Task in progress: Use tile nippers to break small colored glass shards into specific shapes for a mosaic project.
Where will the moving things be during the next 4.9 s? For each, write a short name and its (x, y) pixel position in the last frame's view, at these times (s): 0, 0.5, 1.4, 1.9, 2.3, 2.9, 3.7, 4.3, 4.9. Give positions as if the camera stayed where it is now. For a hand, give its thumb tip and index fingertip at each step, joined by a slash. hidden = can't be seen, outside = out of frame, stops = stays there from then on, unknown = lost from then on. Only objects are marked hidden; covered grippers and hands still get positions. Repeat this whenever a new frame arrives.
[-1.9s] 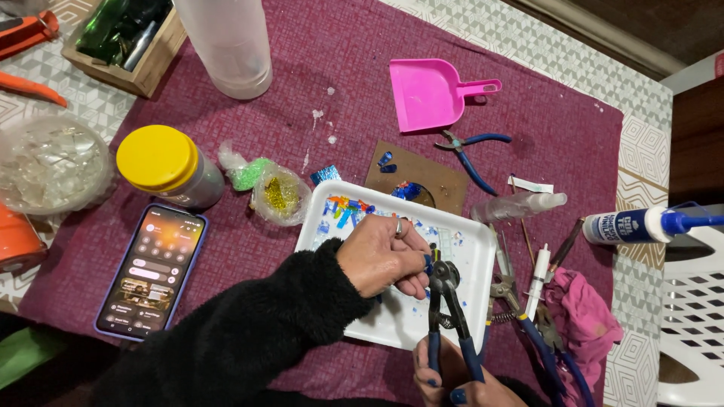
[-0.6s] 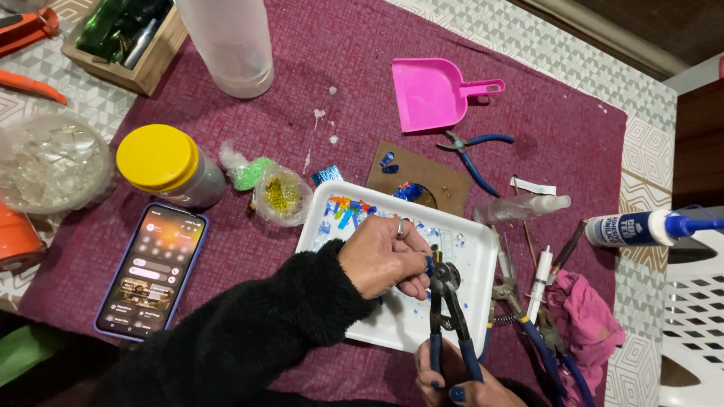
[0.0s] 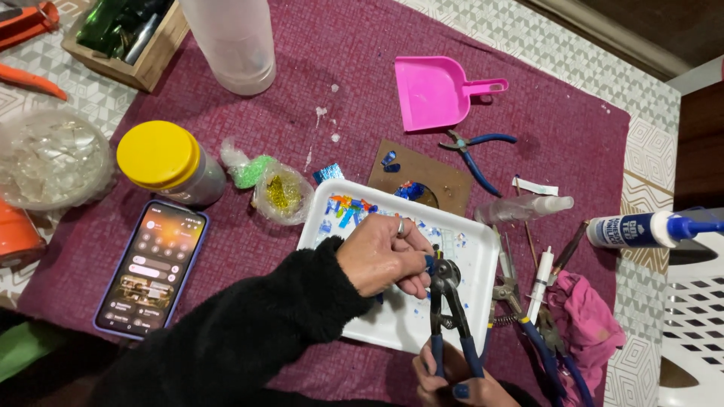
blue-handled wheeled tile nippers: (446, 302) (460, 301) (457, 299) (461, 300) (463, 299) (461, 300) (471, 297) (464, 298) (461, 299)
left hand: (421, 262)/(426, 259) (416, 237)/(425, 247) (420, 240)/(430, 244) (425, 245)/(421, 241) (408, 242)/(414, 229) (405, 242)/(426, 228) (385, 201)/(402, 177) (394, 222)/(413, 210) (372, 201)/(387, 182)
right hand: (458, 396)/(435, 372) (475, 389)/(439, 364) (467, 388)/(435, 361) (468, 388)/(437, 360) (471, 387)/(441, 359) (469, 385)/(437, 357) (479, 384)/(448, 353) (471, 388)/(443, 354) (468, 383)/(439, 354)

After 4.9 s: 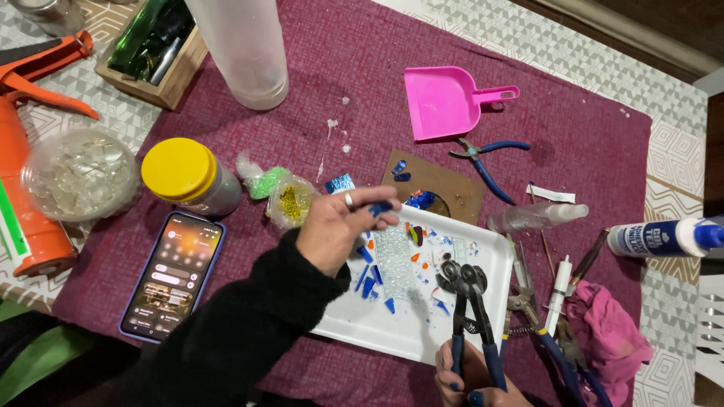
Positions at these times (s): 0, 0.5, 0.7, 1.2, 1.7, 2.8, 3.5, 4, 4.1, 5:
blue-handled wheeled tile nippers: (469, 309) (469, 307) (469, 307) (466, 306) (460, 308) (452, 313) stops
small dark blue glass shard: hidden hidden hidden (418, 258) (427, 265) (434, 277) stops
left hand: (377, 210)/(392, 191) (390, 249)/(402, 222) (403, 245)/(410, 232) (409, 248)/(407, 244) (413, 264)/(421, 252) (427, 279)/(426, 269) stops
right hand: (476, 395)/(447, 364) (475, 393)/(447, 364) (476, 394)/(447, 363) (470, 395)/(448, 362) (467, 399)/(443, 363) (465, 404)/(439, 376) (455, 402)/(437, 374) (462, 405)/(425, 373) (460, 406)/(421, 367) (465, 404)/(419, 363)

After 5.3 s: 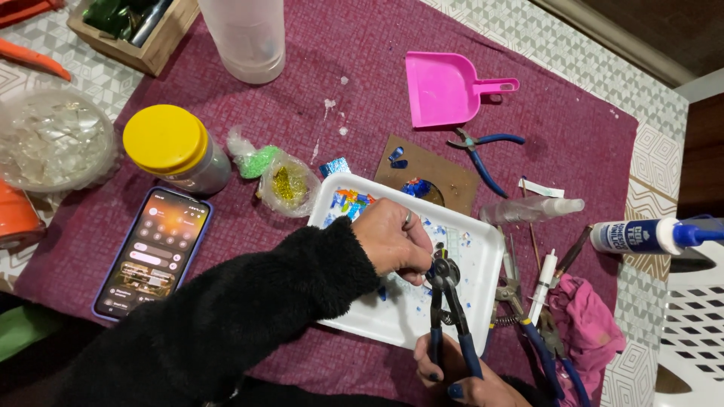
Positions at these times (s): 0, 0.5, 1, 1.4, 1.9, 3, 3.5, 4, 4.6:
small dark blue glass shard: (433, 267) (429, 264) (428, 265) (427, 264) (426, 265) (425, 266) (423, 267) (420, 260) (420, 246)
left hand: (428, 265)/(425, 259) (423, 264)/(420, 259) (424, 264)/(421, 258) (422, 255)/(418, 249) (423, 257)/(418, 250) (425, 257)/(419, 251) (421, 259)/(415, 253) (414, 257)/(414, 248) (409, 255)/(421, 238)
right hand: (467, 388)/(417, 355) (451, 390)/(429, 361) (451, 385)/(430, 359) (456, 392)/(413, 352) (446, 394)/(417, 358) (446, 391)/(422, 358) (438, 393)/(427, 365) (443, 388)/(431, 367) (458, 384)/(436, 360)

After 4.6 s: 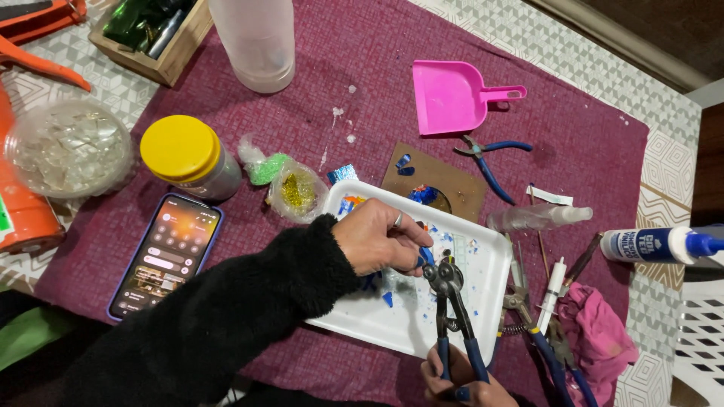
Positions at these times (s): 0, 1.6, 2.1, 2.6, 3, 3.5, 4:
blue-handled wheeled tile nippers: (451, 305) (435, 318) (432, 317) (460, 323) (472, 318) (471, 323) (463, 324)
small dark blue glass shard: (427, 256) hidden hidden hidden (396, 166) stops
blue glass shard: (404, 161) (404, 161) (408, 165) (423, 175) (436, 262) (444, 285) (440, 283)
left hand: (415, 265)/(427, 248) (420, 162)/(438, 149) (413, 162)/(435, 163) (439, 179)/(442, 166) (445, 278)/(457, 260) (450, 293)/(451, 274) (448, 294)/(446, 277)
right hand: (464, 396)/(442, 370) (441, 360)/(424, 370) (421, 357)/(423, 370) (477, 386)/(447, 381) outside/(453, 373) outside/(451, 378) outside/(445, 381)

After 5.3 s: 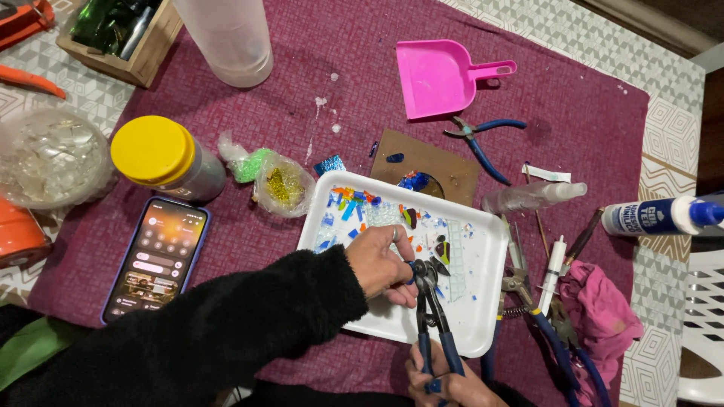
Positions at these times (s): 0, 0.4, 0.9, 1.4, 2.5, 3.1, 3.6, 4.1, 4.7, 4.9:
blue-handled wheeled tile nippers: (429, 305) (427, 305) (426, 307) (428, 303) (424, 305) (424, 302) (444, 298) (439, 303) stops
right hand: (445, 391)/(422, 364) (452, 388)/(416, 367) (436, 396)/(419, 368) (449, 381)/(408, 362) (429, 391)/(413, 368) (427, 388)/(419, 371) (463, 377)/(434, 366) (454, 399)/(423, 366) (441, 388)/(412, 360) (444, 381)/(414, 362)

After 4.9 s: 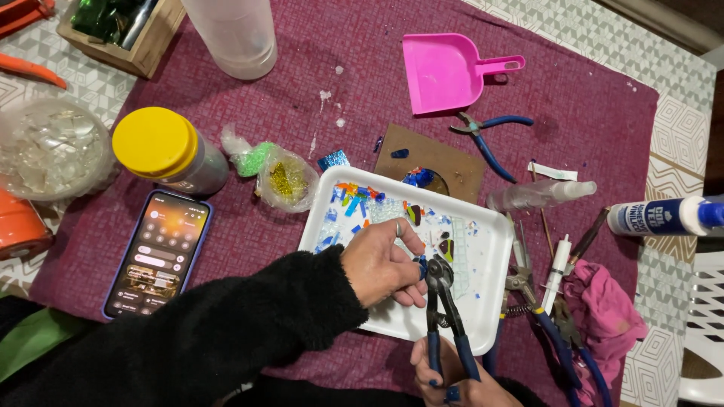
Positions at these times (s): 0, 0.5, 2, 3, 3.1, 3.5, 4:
right hand: (445, 378)/(415, 358) (448, 405)/(413, 358) (447, 393)/(432, 368) (441, 361)/(415, 366) (453, 399)/(413, 364) (438, 403)/(419, 367) (461, 389)/(426, 355)

